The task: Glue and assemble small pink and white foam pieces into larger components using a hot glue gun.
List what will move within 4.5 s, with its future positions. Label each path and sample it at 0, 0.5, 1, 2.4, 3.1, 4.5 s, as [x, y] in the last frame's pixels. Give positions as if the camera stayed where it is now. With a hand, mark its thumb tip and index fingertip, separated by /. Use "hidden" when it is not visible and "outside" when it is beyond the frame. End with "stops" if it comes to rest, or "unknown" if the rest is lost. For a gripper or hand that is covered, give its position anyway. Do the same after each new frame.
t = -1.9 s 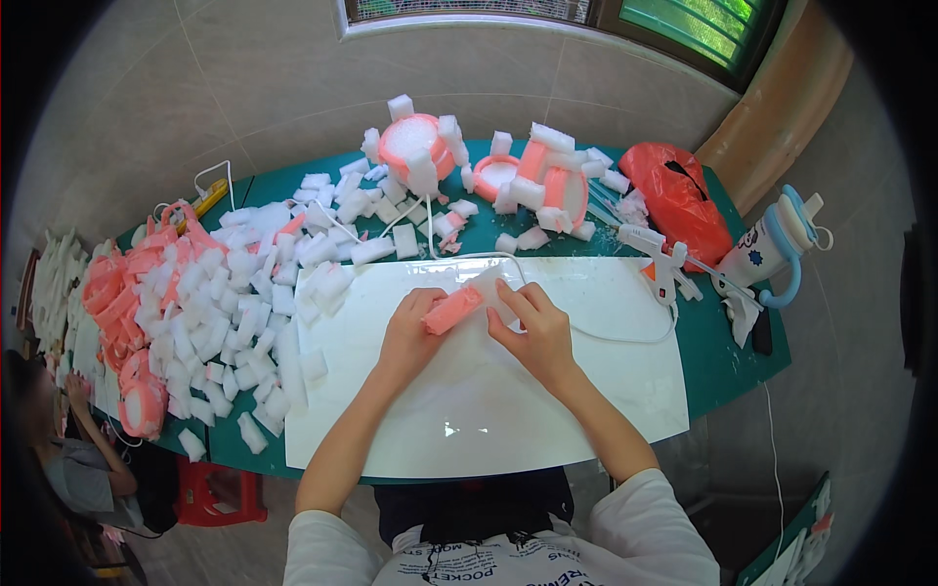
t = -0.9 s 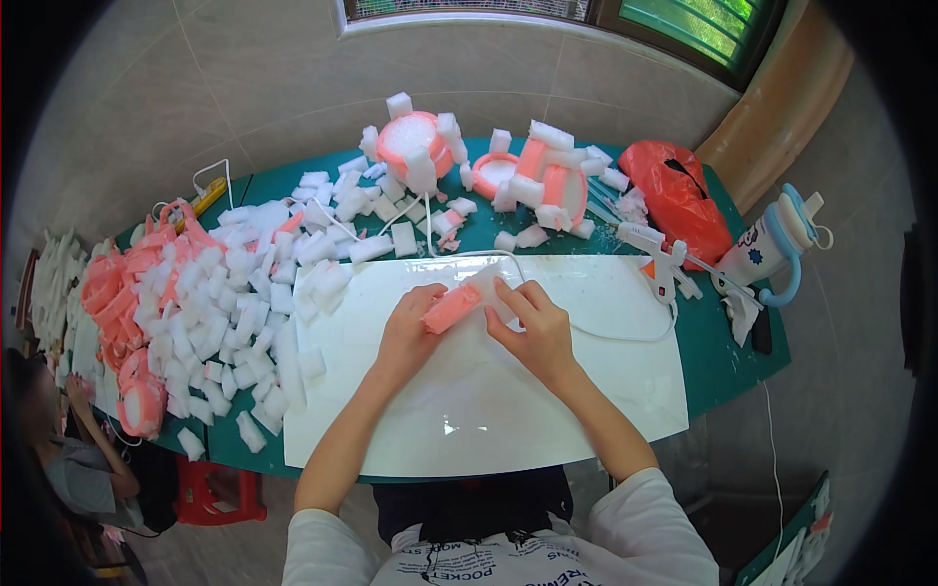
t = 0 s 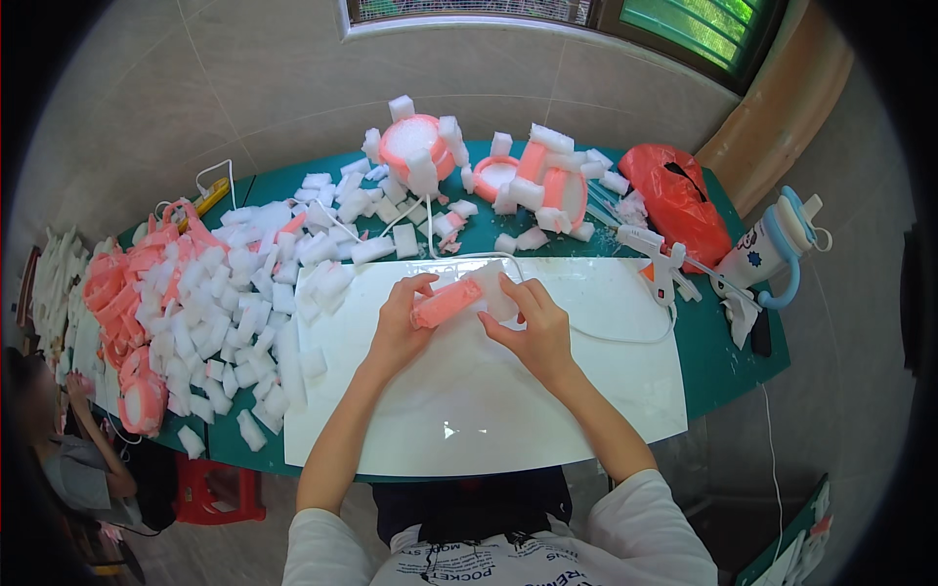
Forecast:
left hand: [439, 314]/[432, 280] [431, 307]/[419, 285] [422, 308]/[423, 271] [438, 314]/[422, 266] [443, 323]/[443, 272] [452, 321]/[440, 259]
right hand: [484, 319]/[499, 278] [488, 306]/[508, 274] [478, 313]/[495, 284] [458, 328]/[458, 324] [473, 337]/[499, 338] [510, 300]/[502, 270]

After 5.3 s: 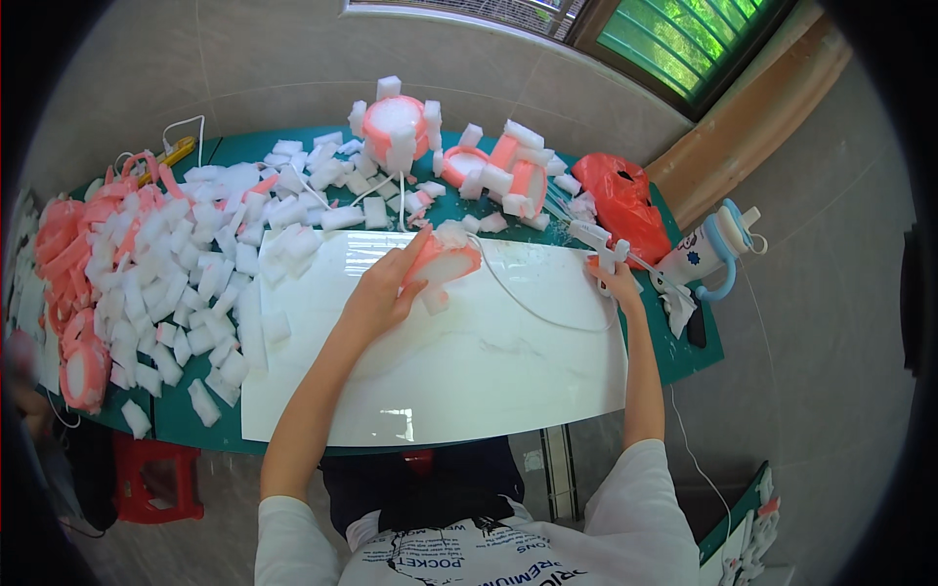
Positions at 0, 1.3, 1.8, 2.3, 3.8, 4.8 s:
white hot glue gun: [601, 246] [538, 258] [540, 262] [542, 264] [609, 243] [603, 246]
right hand: [592, 267]/[596, 260] [525, 294]/[530, 286] [530, 302]/[527, 290] [529, 303]/[535, 296] [605, 273]/[620, 258] [291, 219]/[290, 206]

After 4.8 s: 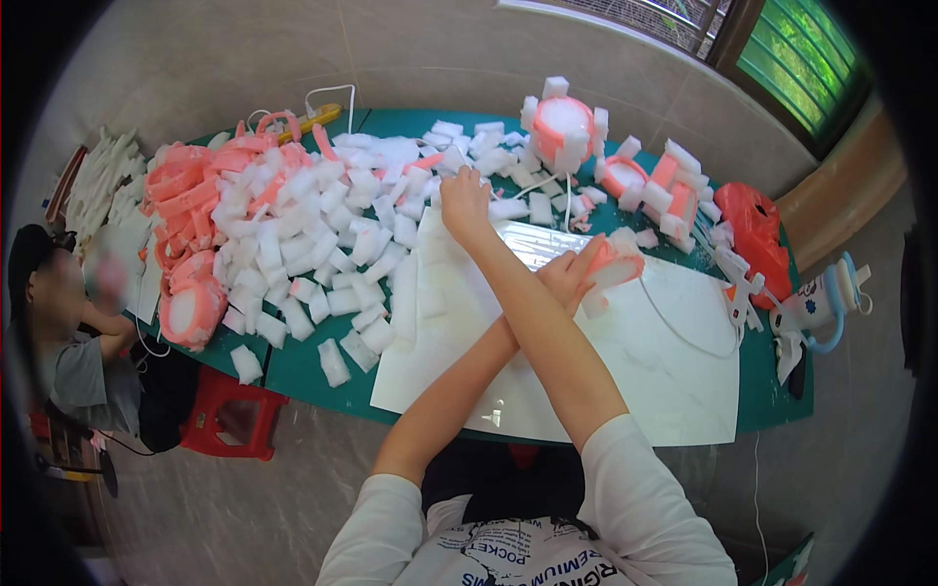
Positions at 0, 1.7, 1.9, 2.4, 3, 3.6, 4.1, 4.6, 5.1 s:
pink foam ring with white foam pieces: [613, 265] [599, 265] [599, 267] [599, 265] [596, 267] [596, 267] [586, 269] stops
small white foam block: [454, 161] [619, 257] [618, 261] stops
left hand: [588, 286]/[596, 233] [582, 290]/[591, 241] [583, 291]/[592, 243] [585, 292]/[593, 241] [580, 293]/[586, 238] [578, 291]/[592, 237] [579, 293]/[579, 236] [579, 296]/[572, 248] [574, 296]/[571, 249]
right hand: [447, 198]/[446, 185] [622, 271]/[632, 248] [623, 274]/[631, 249] [631, 286]/[635, 247] [630, 289]/[630, 248] stops

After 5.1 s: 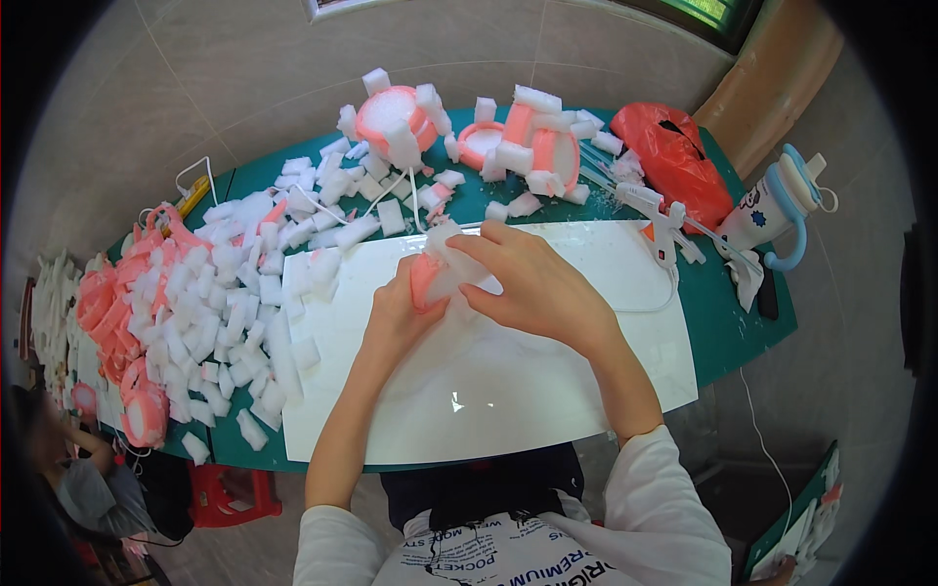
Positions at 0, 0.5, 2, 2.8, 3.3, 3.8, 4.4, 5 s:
left hand: [446, 304]/[425, 255] [450, 298]/[428, 257] [450, 304]/[440, 268] stops

